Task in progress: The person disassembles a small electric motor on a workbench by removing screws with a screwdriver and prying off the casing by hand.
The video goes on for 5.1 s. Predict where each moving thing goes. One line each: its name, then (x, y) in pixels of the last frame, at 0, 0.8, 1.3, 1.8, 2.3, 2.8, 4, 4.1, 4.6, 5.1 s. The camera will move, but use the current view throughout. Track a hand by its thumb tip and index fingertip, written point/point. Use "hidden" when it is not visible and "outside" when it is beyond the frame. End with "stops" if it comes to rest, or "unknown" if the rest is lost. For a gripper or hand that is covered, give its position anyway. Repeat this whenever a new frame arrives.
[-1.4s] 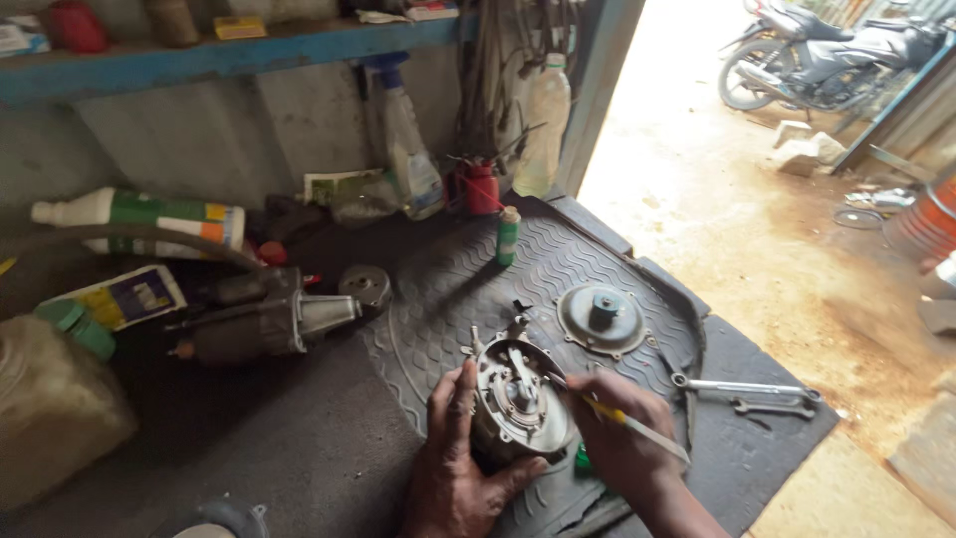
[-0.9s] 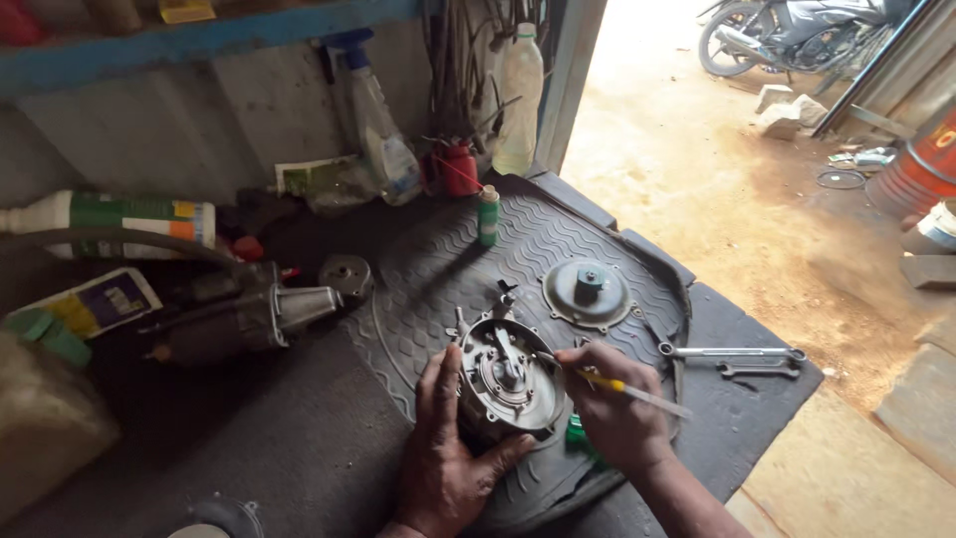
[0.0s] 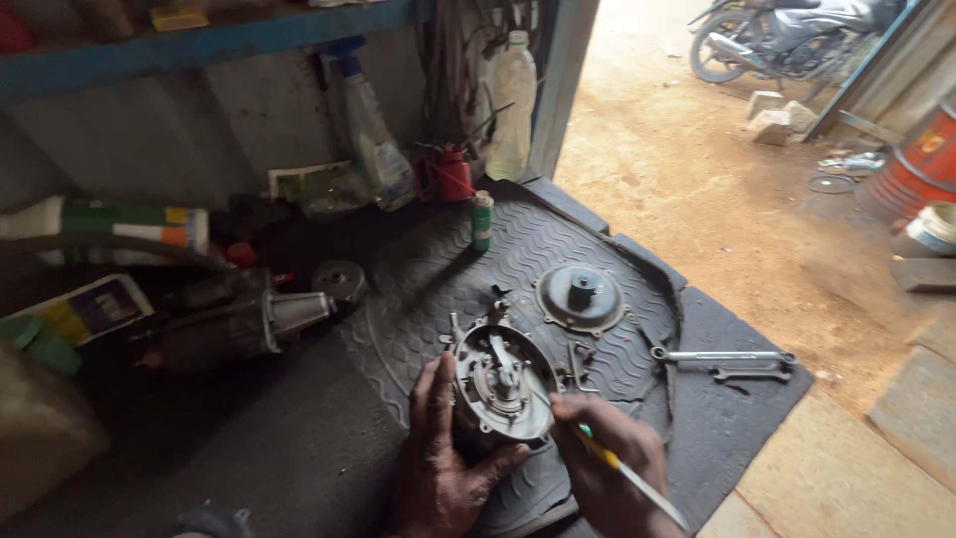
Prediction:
round metal motor housing: (503, 387) (501, 389) (510, 382) (512, 384) (512, 388) (508, 370) (506, 364) (504, 364) (503, 356) (501, 356)
yellow-handled screwdriver: (609, 457) (602, 460) (583, 449) (620, 444) (639, 398) (695, 402) (598, 274) (580, 263) (546, 256) (538, 252)
left hand: (526, 452)/(443, 352) (525, 454)/(441, 354) (524, 456)/(452, 358) (531, 460)/(452, 353) (528, 467)/(446, 360) (509, 417)/(437, 344) (484, 410)/(427, 369) (483, 406)/(427, 368) (486, 399)/(428, 360) (482, 398)/(426, 364)
right hand: (556, 420)/(559, 408) (556, 425)/(560, 408) (517, 437)/(517, 417) (552, 453)/(554, 441) (574, 411)/(576, 410) (655, 395)/(656, 419) (601, 265)/(581, 263) (585, 252)/(565, 250) (545, 251)/(533, 243) (529, 251)/(524, 253)

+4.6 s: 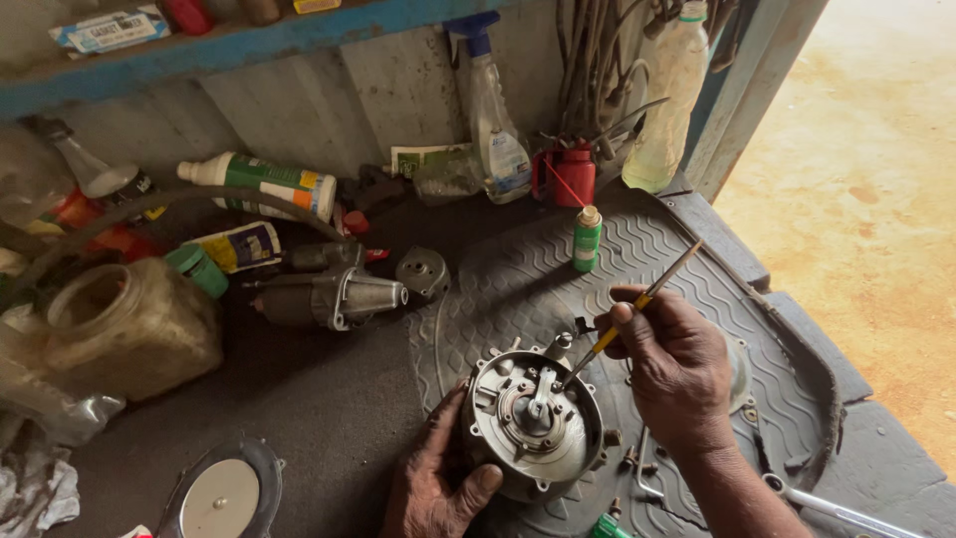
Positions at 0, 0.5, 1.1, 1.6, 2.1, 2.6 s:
yellow-handled screwdriver: (629, 314) (619, 306) (590, 299) (620, 324) (669, 414) (669, 414)
left hand: (494, 464)/(466, 387) (489, 462)/(464, 390) (520, 342)/(515, 308) (593, 339)/(595, 336) (563, 359)/(563, 359) (572, 335)/(569, 308)
right hand: (622, 311)/(614, 295) (602, 306)/(599, 304) (574, 301)/(571, 309) (593, 382)/(604, 367) (655, 489)/(659, 460) outside/(638, 532)

